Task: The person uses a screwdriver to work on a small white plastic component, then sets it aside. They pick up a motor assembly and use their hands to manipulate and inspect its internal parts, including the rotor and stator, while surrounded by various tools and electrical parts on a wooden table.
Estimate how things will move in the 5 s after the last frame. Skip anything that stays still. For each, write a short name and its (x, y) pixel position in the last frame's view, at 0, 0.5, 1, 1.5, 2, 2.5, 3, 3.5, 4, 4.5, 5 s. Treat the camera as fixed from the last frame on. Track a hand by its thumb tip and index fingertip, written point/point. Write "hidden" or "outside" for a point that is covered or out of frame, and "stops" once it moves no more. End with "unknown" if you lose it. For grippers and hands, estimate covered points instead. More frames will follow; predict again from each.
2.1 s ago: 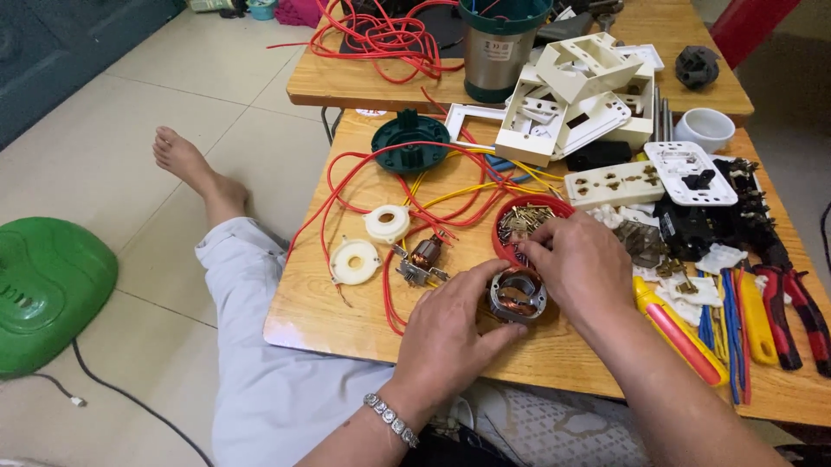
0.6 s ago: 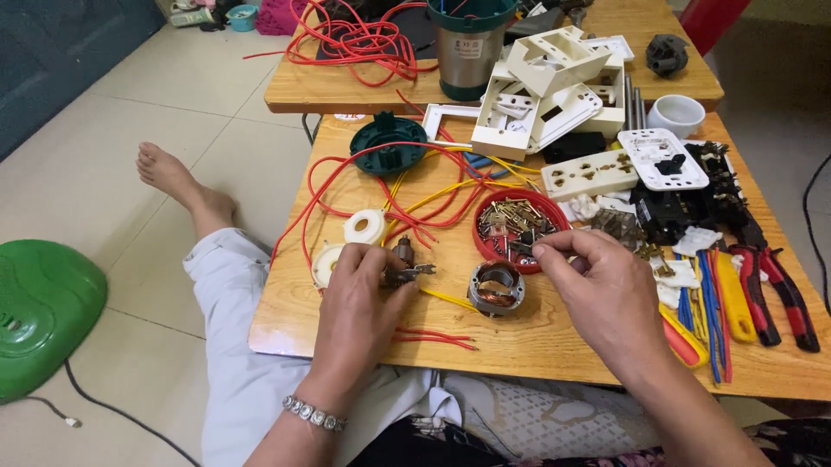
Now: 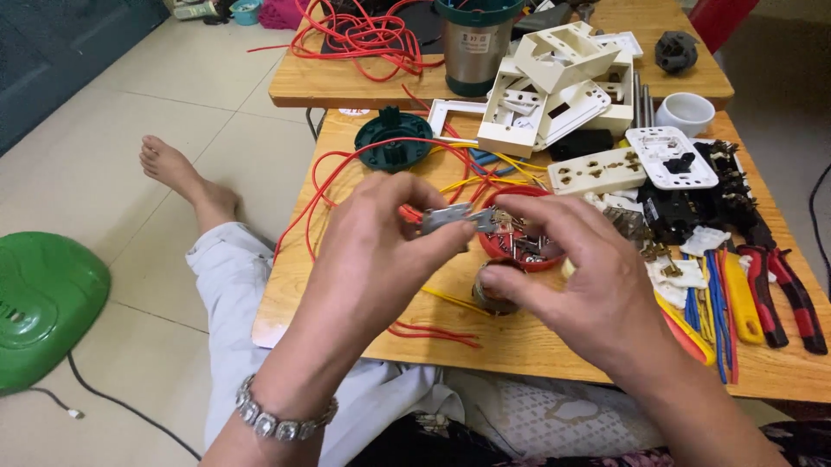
rotor with grey metal bracket: (449, 219) (523, 225) (556, 209) (515, 251) (509, 268) (505, 272) stops
left hand: (470, 234)/(438, 222) (528, 239)/(504, 236) (480, 201)/(469, 189) (504, 299)/(481, 225) (465, 268)/(475, 265) (463, 266)/(470, 268) (463, 269)/(472, 273) (463, 270)/(471, 276) (464, 271)/(472, 276) (464, 272)/(471, 278) (464, 264)/(471, 255)
right hand: (488, 282)/(497, 204) (541, 260)/(540, 226) (584, 236)/(580, 216) (542, 278)/(540, 254) (533, 294)/(532, 273) (531, 297)/(529, 272) (545, 290)/(537, 263) (549, 277)/(530, 292) (545, 279)/(521, 291) (544, 283)/(525, 275) (543, 285)/(527, 270)

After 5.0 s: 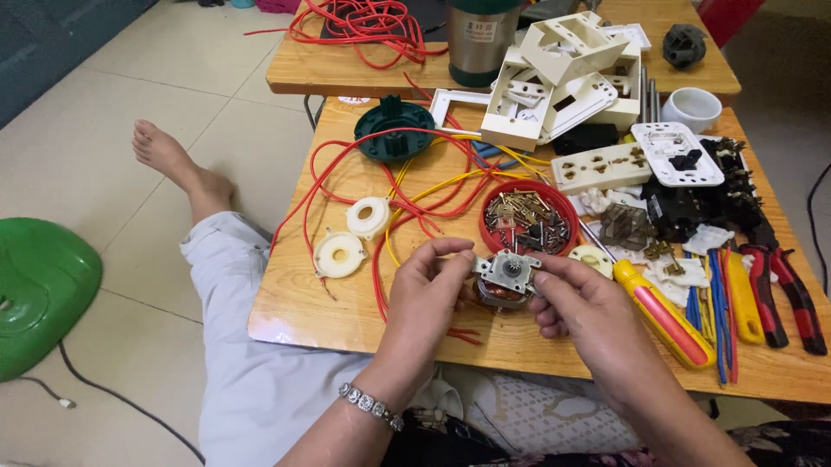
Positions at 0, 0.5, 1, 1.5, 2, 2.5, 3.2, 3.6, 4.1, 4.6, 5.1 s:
left hand: (466, 259)/(473, 250) (469, 268)/(477, 258) (521, 339)/(490, 242) (513, 317)/(498, 263) (518, 320)/(491, 251) (513, 321)/(492, 267) (511, 315)/(490, 263) (509, 320)/(493, 267) (506, 321)/(504, 266) (506, 320)/(504, 261) (498, 326)/(501, 250)
right hand: (545, 282)/(529, 266) (534, 273)/(531, 242) (507, 300)/(509, 257) (516, 298)/(503, 256) (509, 298)/(511, 258) (506, 298)/(506, 259) (504, 297)/(511, 263) (514, 294)/(509, 273) (507, 296)/(513, 277) (516, 293)/(516, 257) (529, 328)/(532, 265)

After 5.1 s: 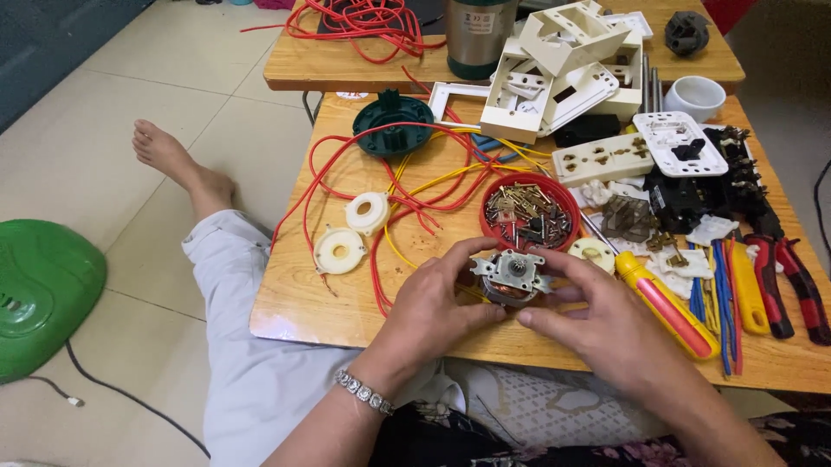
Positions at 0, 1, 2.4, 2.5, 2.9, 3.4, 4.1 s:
small metal screw: hidden hidden hidden hidden hidden (562, 221) (544, 261)
left hand: (496, 320)/(499, 243) (501, 321)/(499, 244) (496, 322)/(496, 247) (495, 322)/(496, 247) (496, 322)/(494, 249) (510, 322)/(499, 247) (514, 316)/(500, 254)
right hand: (528, 321)/(531, 257) (526, 319)/(533, 268) (517, 226)/(527, 226) (508, 224)/(523, 227) (512, 231)/(522, 232) (570, 210)/(562, 196) (557, 270)/(550, 255)

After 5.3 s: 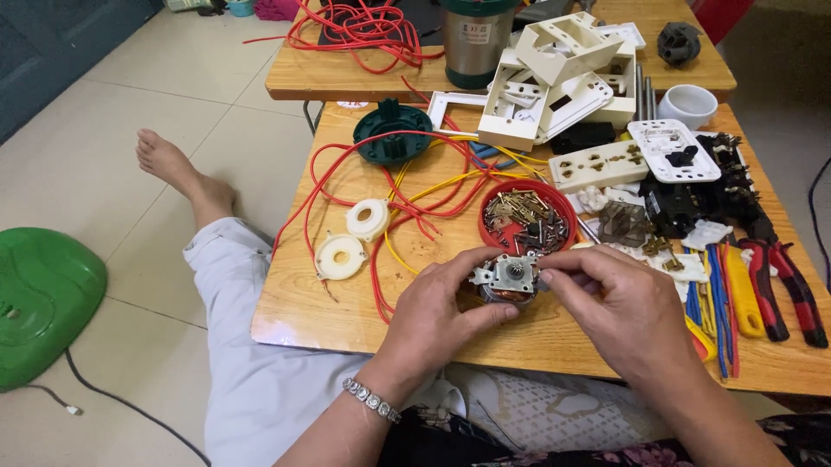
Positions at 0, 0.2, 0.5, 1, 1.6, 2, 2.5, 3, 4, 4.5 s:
left hand: (513, 319)/(499, 255) (511, 318)/(500, 255) (512, 319)/(501, 256) (513, 321)/(501, 257) (514, 318)/(492, 266) (509, 333)/(486, 280) (504, 319)/(486, 223) (518, 323)/(508, 243) (517, 324)/(503, 253) (517, 322)/(499, 255)
right hand: (550, 282)/(545, 267) (544, 284)/(544, 265) (553, 288)/(546, 278) (563, 284)/(554, 273) (562, 311)/(542, 302) (568, 300)/(547, 262) (565, 286)/(551, 240) (537, 251)/(529, 247) (520, 248)/(527, 253) (522, 245)/(536, 250)

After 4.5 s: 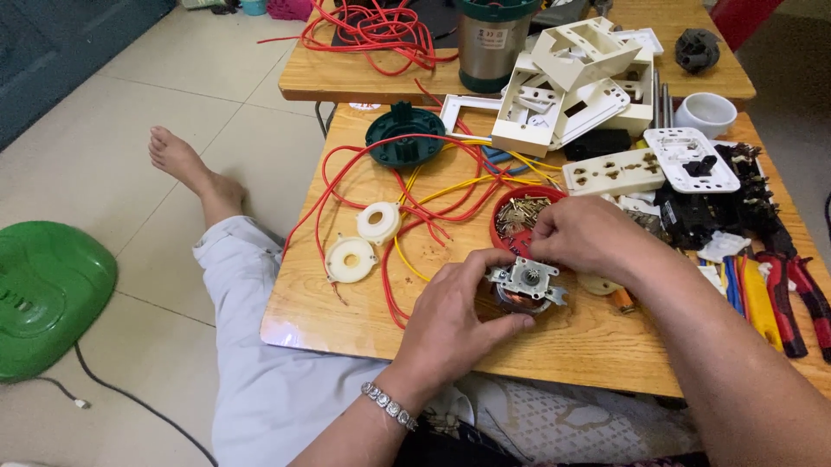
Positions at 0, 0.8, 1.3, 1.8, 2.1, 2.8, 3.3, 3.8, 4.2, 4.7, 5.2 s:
small metal screw: hidden (574, 286) (559, 277) (554, 283) (553, 284) (554, 283) hidden hidden hidden hidden hidden
left hand: (528, 330)/(510, 261) (527, 327)/(510, 259) (530, 331)/(510, 263) (528, 331)/(511, 261) (529, 331)/(512, 261) (526, 330)/(510, 261) (529, 333)/(513, 258) (518, 242)/(504, 274) (525, 254)/(524, 285) (526, 266)/(535, 278) (523, 280)/(525, 276)
right hand: (533, 251)/(546, 256) (593, 285)/(575, 276) (572, 287)/(569, 277) (567, 297)/(563, 286) (576, 297)/(559, 280) (593, 295)/(568, 286) (613, 278)/(598, 258) (579, 289)/(562, 290) (562, 294)/(543, 302) (566, 294)/(545, 302) (570, 302)/(566, 295)

